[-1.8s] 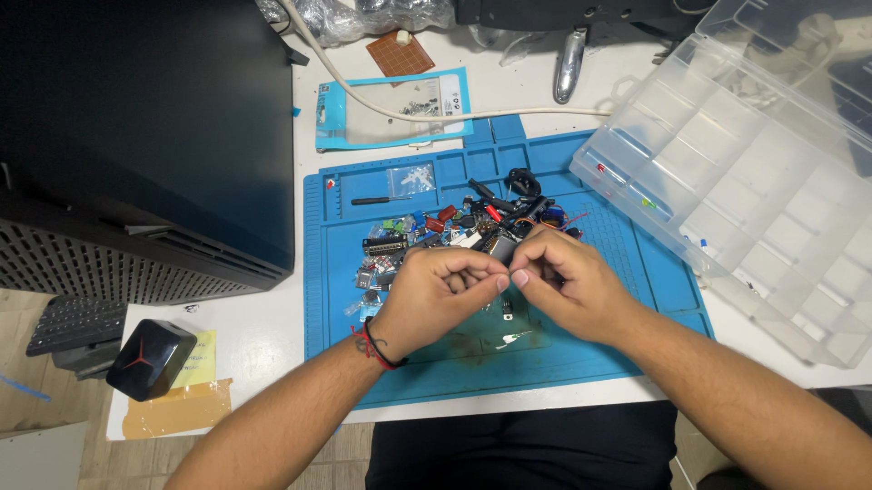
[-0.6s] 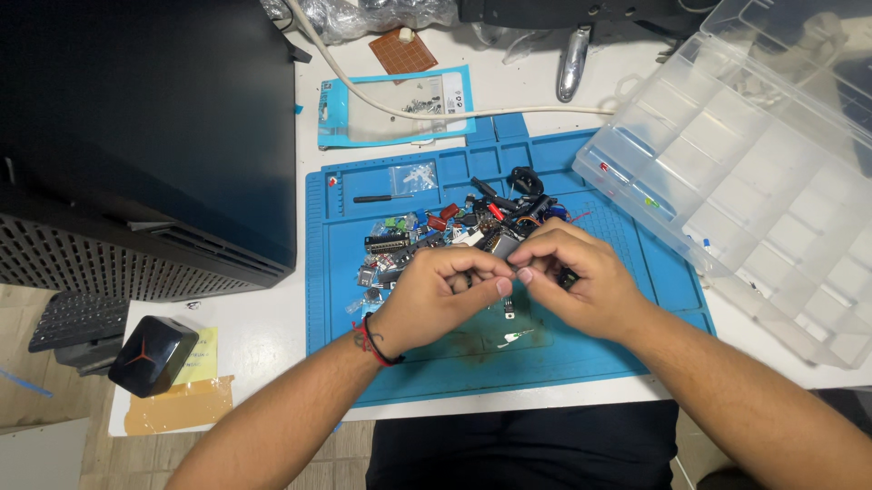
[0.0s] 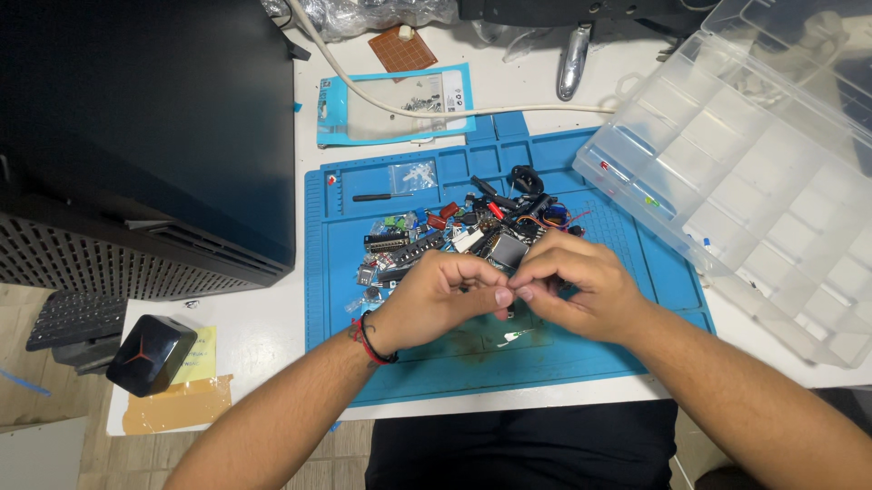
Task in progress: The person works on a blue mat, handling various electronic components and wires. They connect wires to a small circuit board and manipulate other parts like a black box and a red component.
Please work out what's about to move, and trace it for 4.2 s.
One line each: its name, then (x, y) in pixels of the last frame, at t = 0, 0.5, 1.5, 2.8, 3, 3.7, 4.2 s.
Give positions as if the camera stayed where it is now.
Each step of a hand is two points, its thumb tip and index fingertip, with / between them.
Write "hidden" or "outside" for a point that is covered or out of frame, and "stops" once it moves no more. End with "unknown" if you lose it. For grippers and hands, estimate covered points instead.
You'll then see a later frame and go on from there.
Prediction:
small LED with thin wire legs: (514, 290) (515, 294) (506, 275) (520, 279) (522, 278) (654, 199) (668, 181)
left hand: (511, 297)/(516, 295) (512, 304)/(520, 302) (502, 275)/(509, 274) (509, 280)/(514, 274) (509, 277)/(515, 275) (511, 288)/(506, 261) (483, 287)/(475, 279)
right hand: (516, 285)/(516, 285) (517, 287)/(520, 287) (518, 280)/(517, 274) (522, 274)/(526, 273) (525, 271)/(529, 271) (646, 185)/(655, 197) (682, 186)/(676, 176)

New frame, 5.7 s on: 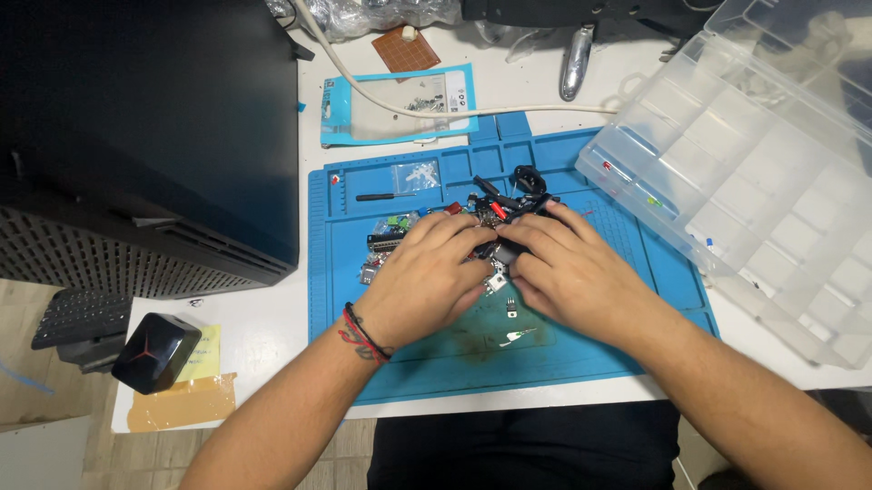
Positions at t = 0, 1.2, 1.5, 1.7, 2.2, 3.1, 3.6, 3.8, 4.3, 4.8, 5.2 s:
blue LED with wire legs: hidden (519, 274) (510, 267) (532, 272) (535, 257) (520, 266) (519, 268) (518, 271) (515, 278) (517, 279) (522, 282)
left hand: (484, 291)/(485, 268) (510, 287)/(516, 275) (500, 272)/(507, 263) (504, 276)/(506, 264) (502, 265)/(513, 234) (509, 277)/(514, 262) (504, 272)/(510, 266) (504, 270)/(510, 267) (505, 273)/(509, 269) (508, 278)/(512, 273) (512, 283)/(515, 279)
right hand: (512, 277)/(524, 270) (520, 273)/(522, 270) (523, 269)/(517, 268) (525, 276)/(521, 269) (527, 269)/(527, 232) (524, 265)/(527, 259) (520, 268)/(524, 265) (518, 272)/(522, 269) (518, 278)/(520, 277) stops

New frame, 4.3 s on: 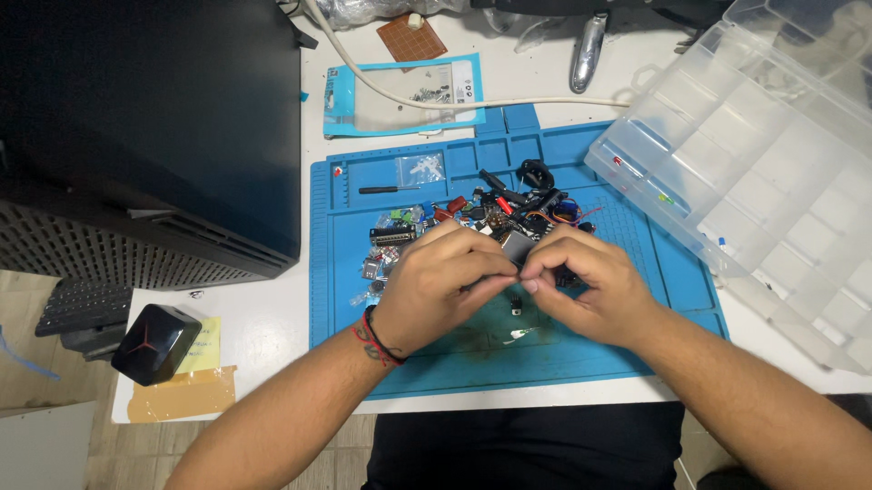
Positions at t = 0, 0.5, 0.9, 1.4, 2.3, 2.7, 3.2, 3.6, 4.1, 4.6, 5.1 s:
left hand: (510, 272)/(514, 268) (513, 277)/(517, 273) (517, 282)/(521, 278) (520, 287)/(521, 283) (510, 277)/(514, 274) (506, 276)/(511, 277) (518, 291)/(516, 276) (518, 287)/(519, 277) (509, 282)/(517, 282) (513, 289)/(513, 286) (510, 290)/(512, 291)

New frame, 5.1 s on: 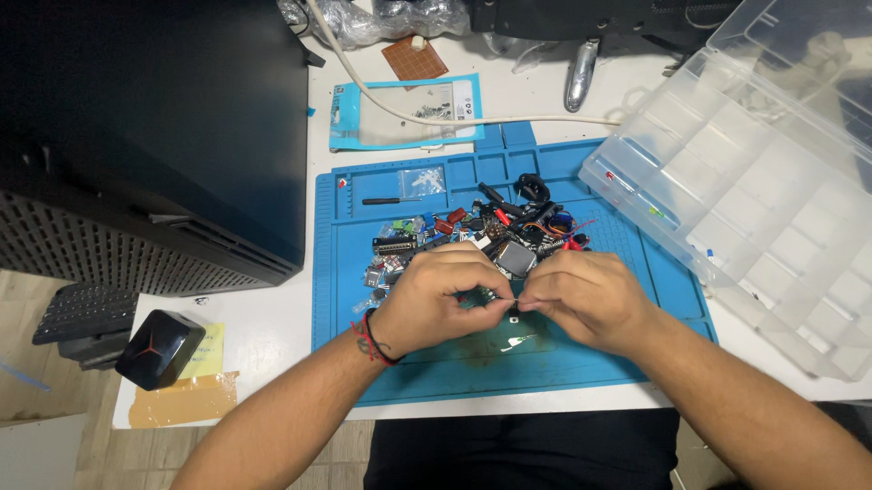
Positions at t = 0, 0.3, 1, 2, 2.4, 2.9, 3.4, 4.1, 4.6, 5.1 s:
blue LED with wire legs: (516, 301) (519, 297) (524, 290) (524, 286) (531, 290) (526, 291) (527, 289) (527, 282) (529, 285) (526, 275)
left hand: (511, 296)/(512, 298) (511, 296)/(511, 295) (514, 295)/(520, 286) (519, 290)/(519, 285) (526, 298)/(527, 285) (524, 293)/(529, 288) (521, 291)/(529, 287) (520, 286)/(529, 284) (523, 289)/(529, 287) (514, 279)/(523, 273)
right hand: (523, 296)/(523, 298) (524, 295)/(523, 292) (528, 284)/(527, 283) (529, 282)/(532, 274) (524, 286)/(530, 285) (523, 290)/(527, 289) (525, 285)/(531, 286) (524, 281)/(526, 278) (522, 282)/(531, 281) (527, 275)/(529, 270)

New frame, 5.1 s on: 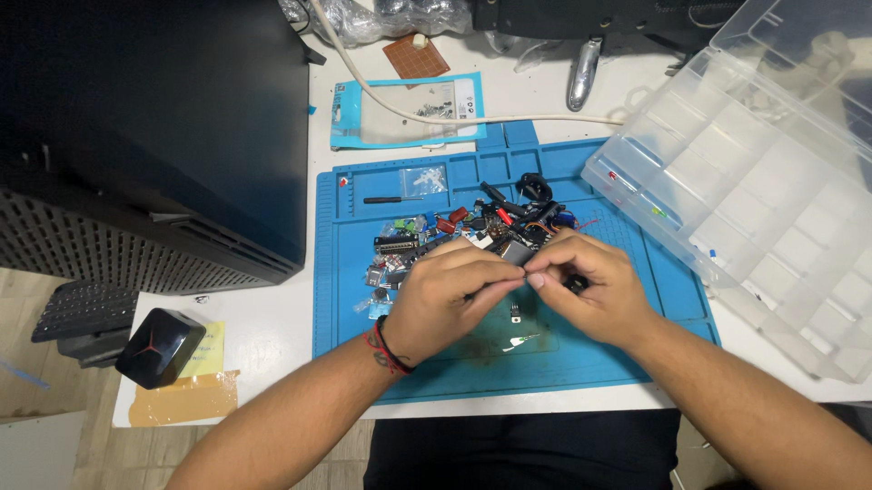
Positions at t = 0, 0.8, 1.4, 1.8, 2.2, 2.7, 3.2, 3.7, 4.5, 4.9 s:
blue LED with wire legs: (527, 275) (524, 277) (522, 283) (530, 288) (527, 284) (532, 298) (672, 285) (749, 262) (697, 247) (697, 247)
left hand: (516, 279)/(525, 274) (516, 279)/(521, 274) (518, 281)/(523, 277) (526, 288)/(527, 286) (523, 286)/(527, 285) (519, 286)/(522, 285) (514, 281)/(505, 262) (515, 284)/(510, 267) (473, 267)/(450, 265) (469, 280)/(467, 267)
right hand: (528, 275)/(530, 270) (528, 272)/(526, 271) (524, 280)/(525, 279) (533, 279)/(532, 283) (533, 279)/(534, 280) (534, 297)/(538, 300) (672, 275)/(693, 294) (770, 260)/(762, 261) (530, 256)/(524, 251) (523, 261)/(524, 264)

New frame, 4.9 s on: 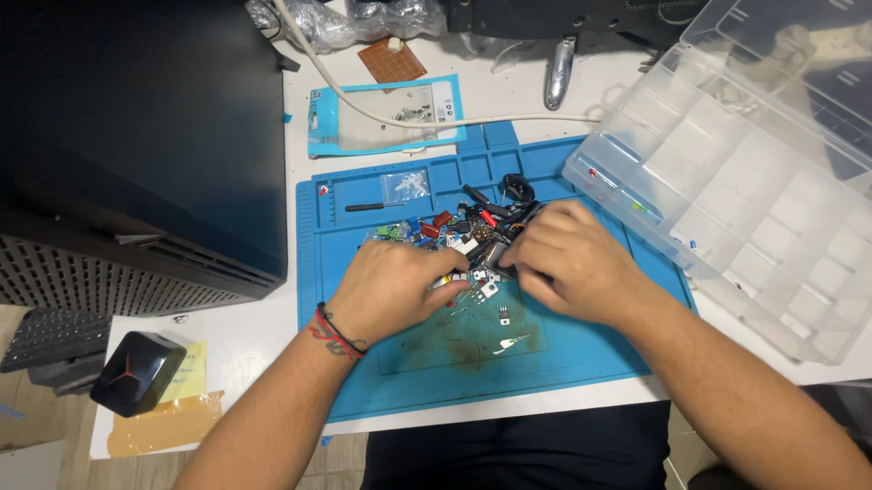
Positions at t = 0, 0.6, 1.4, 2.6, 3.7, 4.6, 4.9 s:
tiny component with thin metal leads: hidden (475, 289) (486, 284) (493, 275) (497, 275) stops
left hand: (456, 284)/(454, 271) (465, 296)/(463, 292) (483, 285)/(472, 287) (481, 284)/(493, 253) (488, 276)/(497, 272) stops
right hand: (510, 262)/(511, 265) (503, 276)/(506, 282) (489, 293)/(496, 285) (493, 280)/(506, 279) (498, 273)/(503, 271) stops

